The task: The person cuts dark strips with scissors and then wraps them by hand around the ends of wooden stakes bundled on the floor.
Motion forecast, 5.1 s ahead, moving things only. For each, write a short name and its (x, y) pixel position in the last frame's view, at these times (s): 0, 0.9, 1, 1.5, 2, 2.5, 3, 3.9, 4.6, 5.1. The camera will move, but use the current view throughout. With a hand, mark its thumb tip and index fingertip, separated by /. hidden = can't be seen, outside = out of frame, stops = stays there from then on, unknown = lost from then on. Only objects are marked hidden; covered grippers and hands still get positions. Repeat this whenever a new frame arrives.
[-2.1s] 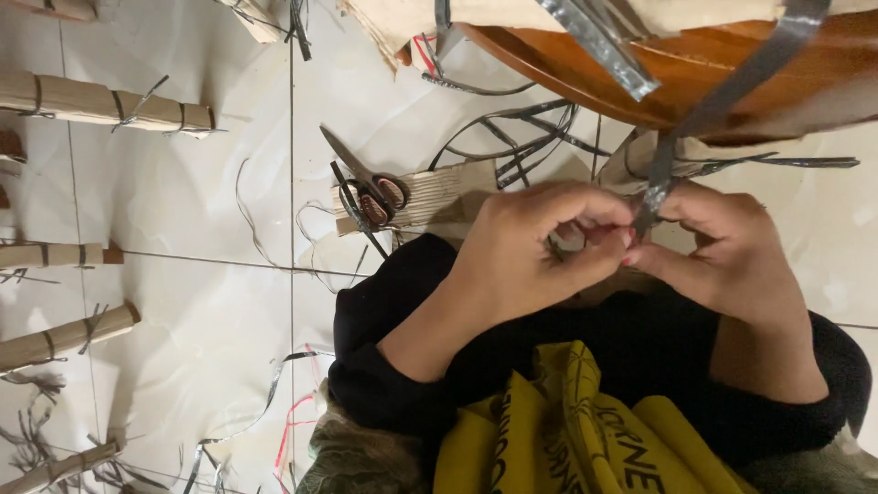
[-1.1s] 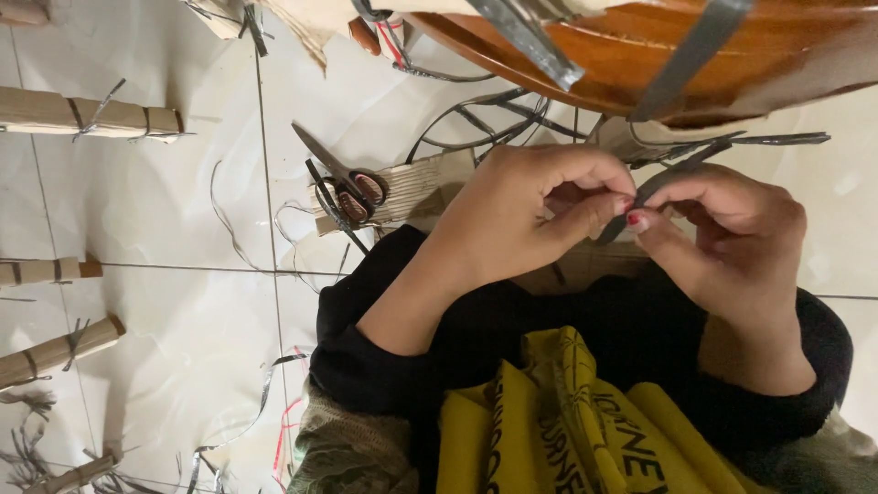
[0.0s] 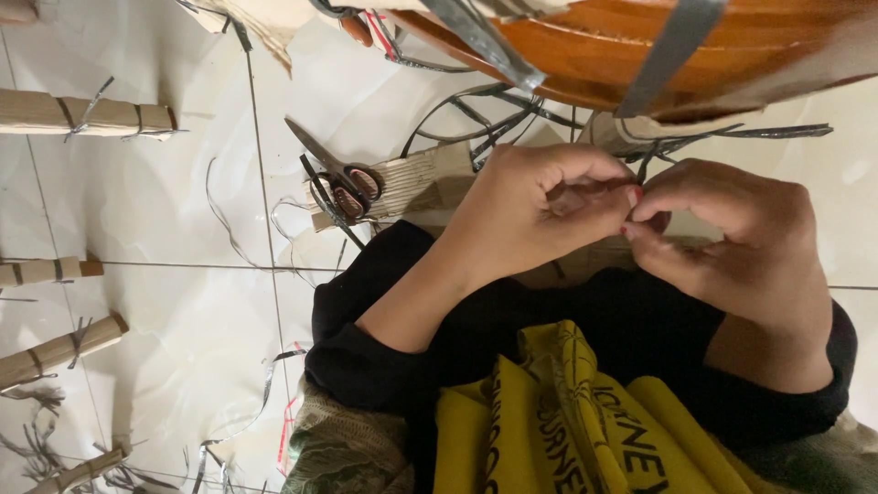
dark plastic strip: (639, 189) (648, 195) (648, 194) (643, 210) (642, 199) (638, 196) (644, 197) (642, 206) (645, 198) (645, 206)
left hand: (633, 206)/(638, 199) (634, 217)/(645, 194) (636, 214)/(647, 203) (623, 205)/(649, 196) (630, 207)/(626, 205) (625, 204)/(620, 191) (624, 209)/(636, 179) (639, 213)/(643, 193) (630, 207)/(632, 194) (630, 214)/(636, 205)
right hand: (626, 220)/(631, 217) (649, 200)/(671, 176) (649, 197)/(667, 183) (659, 202)/(658, 200) (650, 199)/(663, 177) (640, 200)/(652, 182) (652, 189)/(664, 189) (635, 216)/(661, 181) (651, 207)/(658, 202) (655, 216)/(656, 186)

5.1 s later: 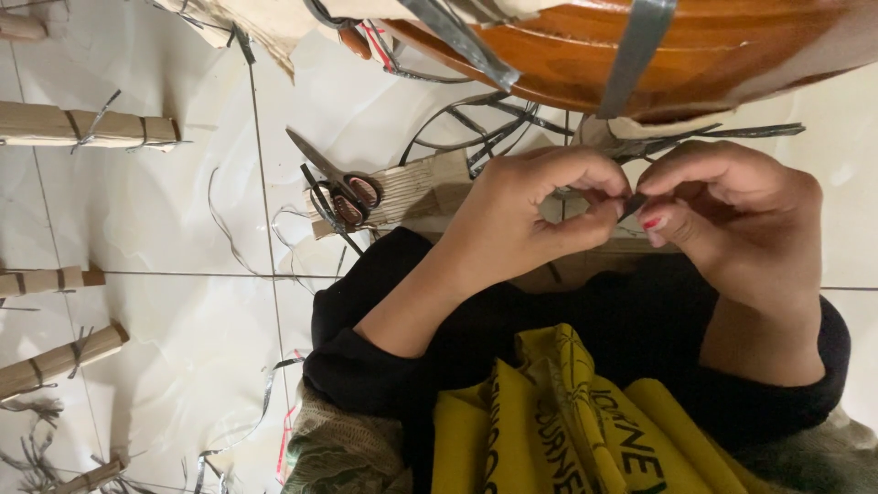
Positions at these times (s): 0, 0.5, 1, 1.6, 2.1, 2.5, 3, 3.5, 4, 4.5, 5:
dark plastic strip: (632, 204) (631, 200) (631, 197) (647, 191) (633, 196) (618, 193) (572, 205) (676, 277) (458, 340) (529, 398) (644, 320)
thin dark plastic strand: hidden hidden hidden hidden hidden hidden hidden hidden (630, 198) (556, 188) (703, 177)
left hand: (618, 212)/(623, 203) (616, 208)/(621, 204) (606, 200)/(602, 198) (632, 230)/(646, 169) (625, 192)/(634, 185) (607, 167)/(616, 170) (503, 118)/(517, 124) (601, 278)/(602, 293) (355, 290)/(363, 330) (528, 384)/(517, 415) (639, 315)/(631, 344)
right hand: (644, 215)/(644, 186) (647, 204)/(650, 195) (665, 186)/(674, 186) (640, 194)/(661, 161) (630, 207)/(644, 185) (649, 203)/(659, 195) (631, 240)/(625, 193) outside/(864, 273) (630, 201)/(682, 230) (573, 236)/(598, 241) (715, 209)/(727, 158)

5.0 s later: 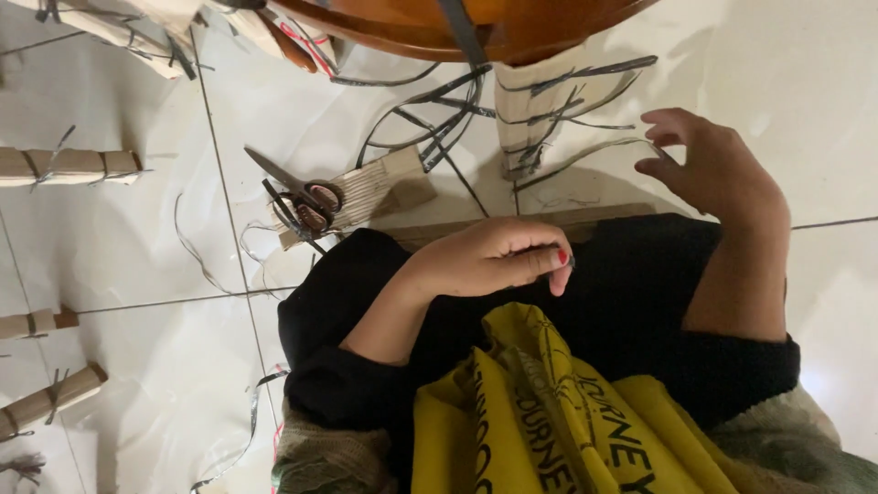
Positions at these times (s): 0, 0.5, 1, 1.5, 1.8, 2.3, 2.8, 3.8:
dark plastic strip: (569, 261) (562, 198) (565, 226) (553, 170) (508, 206) (539, 211) (568, 240) (531, 196)
left hand: (562, 256)/(563, 286) (569, 206)/(595, 206) (561, 208)/(588, 190) (530, 168)/(552, 151) (484, 199)/(530, 172) (472, 204)/(453, 225) (531, 176)/(522, 220) (515, 184)/(529, 226)
right hand: (640, 166)/(645, 120) (603, 198)/(587, 171) (570, 176)/(568, 183) (701, 145)/(689, 166) (706, 83)/(711, 85) (700, 224)/(696, 242) (833, 120)/(824, 180) (643, 199)/(678, 203)

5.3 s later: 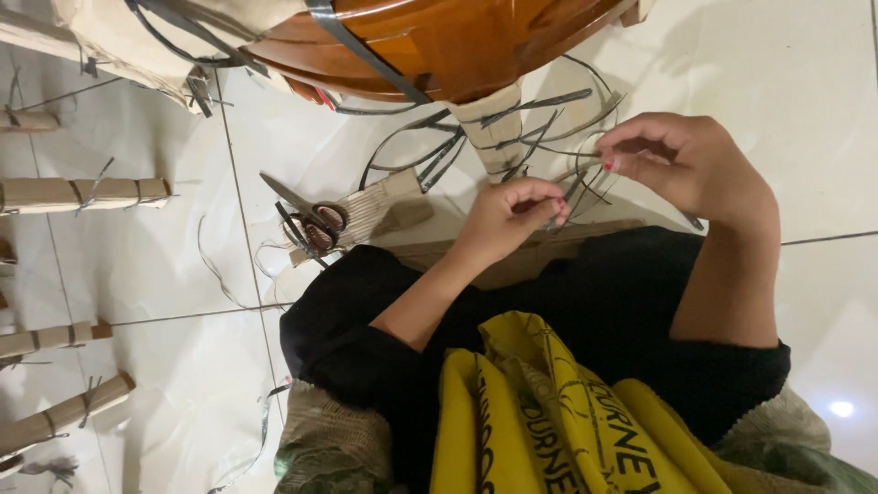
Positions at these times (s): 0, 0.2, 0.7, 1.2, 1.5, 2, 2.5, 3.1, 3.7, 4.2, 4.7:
dark plastic strip: (569, 199) (572, 189) (557, 213) (561, 191) (561, 191) hidden hidden hidden hidden hidden hidden
wide dark plastic strip: hidden hidden hidden hidden (451, 189) (439, 176) (461, 180) (500, 153) (513, 166) (514, 176) (533, 177)
left hand: (560, 207)/(568, 203) (558, 200)/(570, 186) (507, 269)/(505, 228) (530, 330)/(521, 291) (534, 295)/(517, 267) (430, 235)/(420, 233) (441, 190)/(452, 160) (472, 150)/(436, 180) (504, 186)/(498, 188) (505, 186)/(496, 196) (513, 187)/(515, 181)
right hand: (612, 167)/(599, 147) (588, 188)/(570, 161) (609, 182)/(612, 170) (456, 212)/(448, 196) (471, 198)/(448, 185) (478, 203)/(478, 190) (499, 209)/(500, 223) (523, 163)/(532, 149) (528, 169)/(533, 166) (523, 174)/(532, 163) (550, 171)/(552, 185)

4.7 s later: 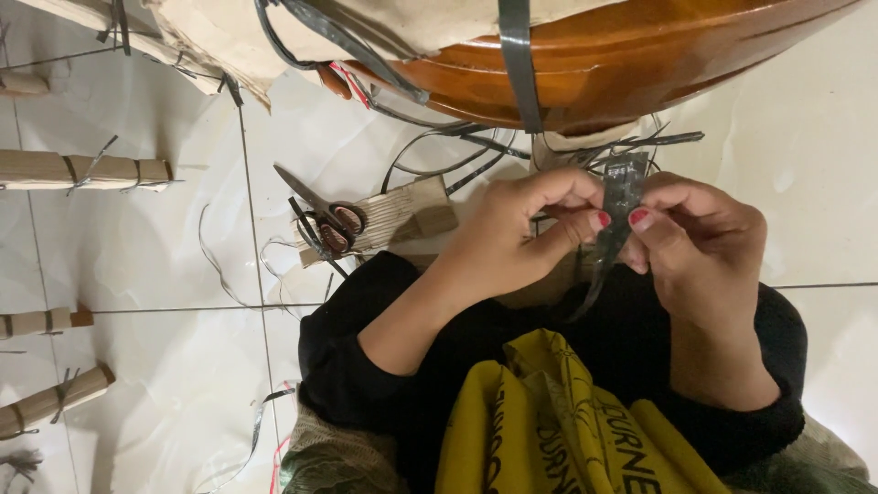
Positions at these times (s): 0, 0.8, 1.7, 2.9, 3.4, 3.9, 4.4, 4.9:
wide dark plastic strip: (619, 213) (631, 195) (621, 209) (615, 225) (619, 222) (631, 223) (652, 241) (631, 233)
left hand: (602, 223)/(605, 217) (607, 223)/(615, 200) (605, 232)/(616, 175) (611, 244)/(621, 204) (604, 224)/(618, 178) (601, 224)/(624, 186) (635, 278)/(647, 220) (614, 265)/(641, 243)
right hand: (633, 206)/(632, 221) (635, 204)/(644, 196) (622, 217)/(627, 213) (626, 236)/(626, 213) (634, 225)/(633, 211) (638, 216)/(653, 209) (654, 211)/(677, 239) (650, 248)/(652, 250)

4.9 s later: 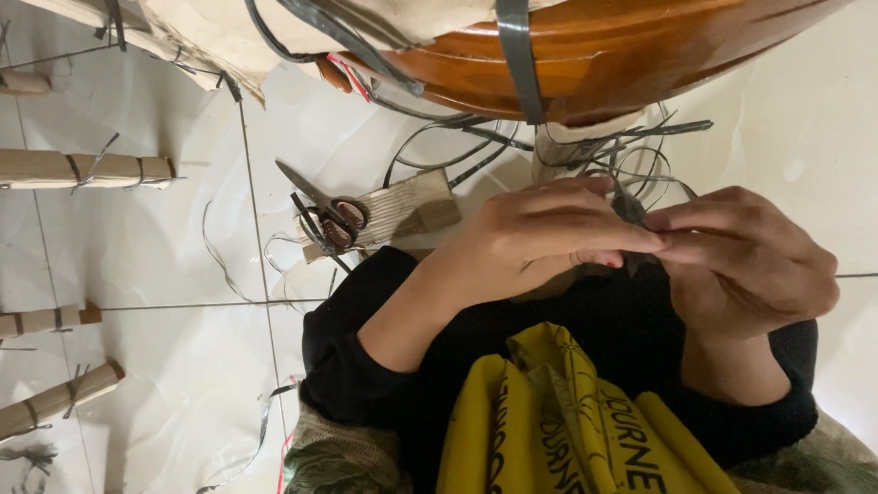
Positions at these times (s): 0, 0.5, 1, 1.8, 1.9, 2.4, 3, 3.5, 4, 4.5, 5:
left hand: (619, 260)/(647, 238) (624, 270)/(633, 235) (630, 276)/(630, 236) (631, 249)/(628, 228) (625, 240)/(628, 223) (615, 227)/(632, 210) (614, 215)/(630, 200) (623, 219)/(625, 203) (620, 220)/(624, 204) (618, 217)/(625, 203) (625, 245)/(637, 218)
right hand: (657, 242)/(658, 243) (652, 248)/(648, 245) (648, 243)/(657, 234) (628, 236)/(647, 224) (632, 231)/(643, 224) (645, 229)/(666, 217) (655, 218)/(688, 217) (652, 213)/(703, 202) (644, 209)/(646, 208) (646, 214)/(654, 209) (640, 220)/(638, 226)

